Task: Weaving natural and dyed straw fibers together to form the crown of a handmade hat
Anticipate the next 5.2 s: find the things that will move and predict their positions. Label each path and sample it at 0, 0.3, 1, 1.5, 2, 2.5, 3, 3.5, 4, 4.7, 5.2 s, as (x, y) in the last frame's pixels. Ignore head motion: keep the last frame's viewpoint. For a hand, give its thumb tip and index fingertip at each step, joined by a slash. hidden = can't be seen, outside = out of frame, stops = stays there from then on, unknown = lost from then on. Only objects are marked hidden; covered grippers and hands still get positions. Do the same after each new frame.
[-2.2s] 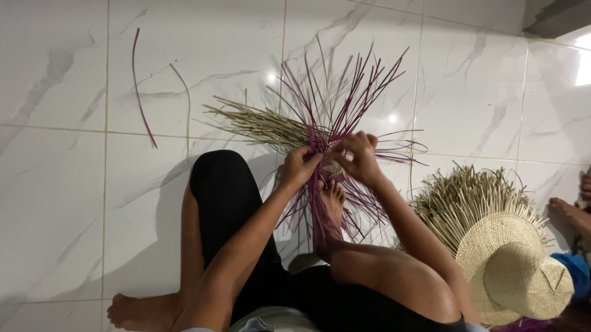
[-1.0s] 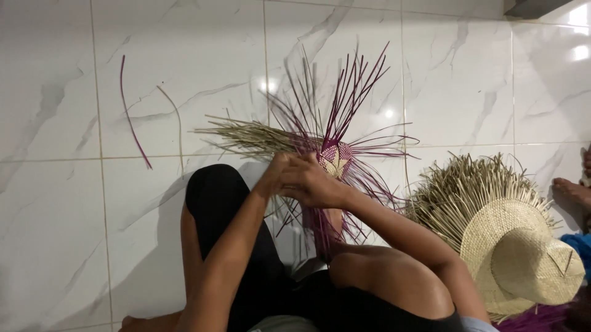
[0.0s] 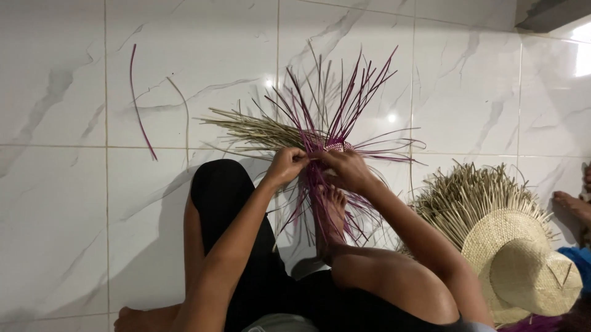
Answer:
right hand: (320, 172)/(317, 155) (308, 144)/(313, 137) (309, 159)/(316, 156) (305, 160)/(315, 151) (308, 157)/(315, 153) (307, 155)/(316, 149) (311, 152)/(319, 150) (309, 152)/(316, 151) (311, 155)/(317, 152) (313, 164)/(316, 160) (307, 155)/(314, 149)

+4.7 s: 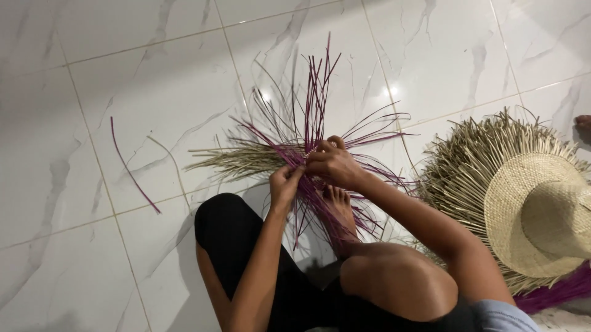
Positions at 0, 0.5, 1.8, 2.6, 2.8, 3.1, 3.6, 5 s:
partly woven purple and natural straw hat crown: (317, 171) (318, 168) (318, 149) (341, 138) (348, 132) (374, 147) (378, 152) (378, 152)
left hand: (300, 168)/(301, 170) (301, 168)/(299, 172) (316, 145)/(306, 149) (338, 142)/(326, 155) (331, 149)/(359, 162) (289, 108)/(294, 113) (400, 220)/(385, 229) outside
right hand: (305, 174)/(307, 169) (299, 166)/(304, 158) (369, 182)/(361, 171) (373, 161)/(370, 147) (385, 166)/(382, 140) (394, 187)/(401, 160) (400, 201)/(426, 160) (430, 292)/(427, 291)

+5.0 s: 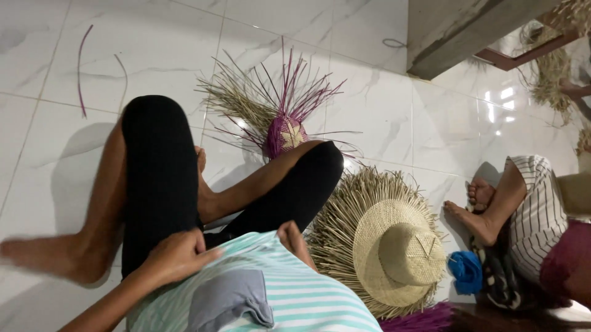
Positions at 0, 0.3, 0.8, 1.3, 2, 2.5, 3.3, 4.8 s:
partly woven purple and natural straw hat crown: (286, 136) (286, 136) (278, 128) (268, 128) (267, 125) (262, 125) (268, 129) (265, 125)
left hand: (219, 246)/(199, 253) (228, 210)/(227, 213) (258, 113)/(256, 113) (255, 116)/(254, 114) (249, 118)/(251, 118) (246, 120)/(248, 120) (232, 109)/(204, 103) (250, 121)/(240, 118)
right hand: (279, 232)/(278, 234) (251, 231)/(254, 227) (277, 120)/(293, 127) (259, 131)/(262, 133) (262, 128)/(266, 130) (263, 120)/(266, 125) (253, 146)/(256, 149) (249, 147)/(252, 152)

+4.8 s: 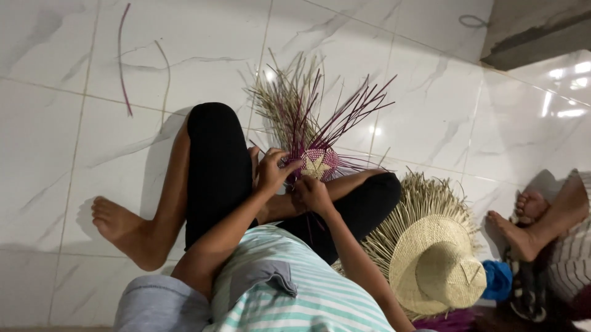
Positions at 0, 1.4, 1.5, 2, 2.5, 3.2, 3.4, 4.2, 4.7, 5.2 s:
partly woven purple and natural straw hat crown: (315, 163) (305, 169) (302, 169) (304, 171) (312, 171) (303, 169) (299, 174) stops
left hand: (301, 163)/(290, 156) (301, 162)/(295, 159) (302, 160)/(296, 158) (303, 161)/(297, 158) (289, 171)/(291, 169) (283, 165)/(284, 163) stops
right hand: (297, 184)/(298, 186) (312, 163)/(312, 160) (306, 164)/(306, 160) (304, 162)/(306, 158) (259, 190)/(257, 186) (292, 178)/(290, 164) (289, 144)/(294, 144) (288, 173)/(288, 170) (284, 164)/(295, 163) (283, 165)/(291, 160)

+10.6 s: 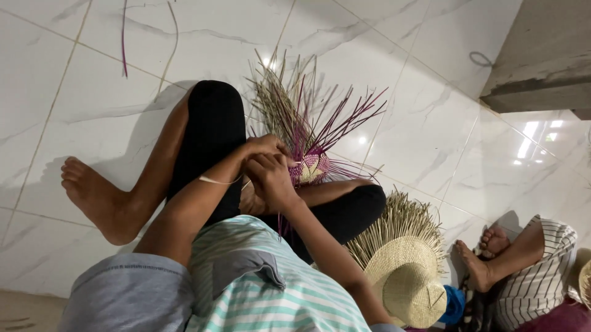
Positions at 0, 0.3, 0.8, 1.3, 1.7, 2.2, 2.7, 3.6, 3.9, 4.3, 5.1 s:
partly woven purple and natural straw hat crown: (309, 167) (309, 166) (301, 169) (294, 170) (287, 171) (292, 171) (292, 169) stops
right hand: (244, 172)/(246, 172) (262, 175)/(258, 169) (294, 143)/(296, 142) (284, 155)/(297, 155) (286, 163)/(289, 160) (284, 154)/(291, 150) (287, 159)/(295, 156) (293, 156)/(296, 153) (290, 161)/(298, 157) (292, 156)/(301, 153) (291, 154)/(301, 152)

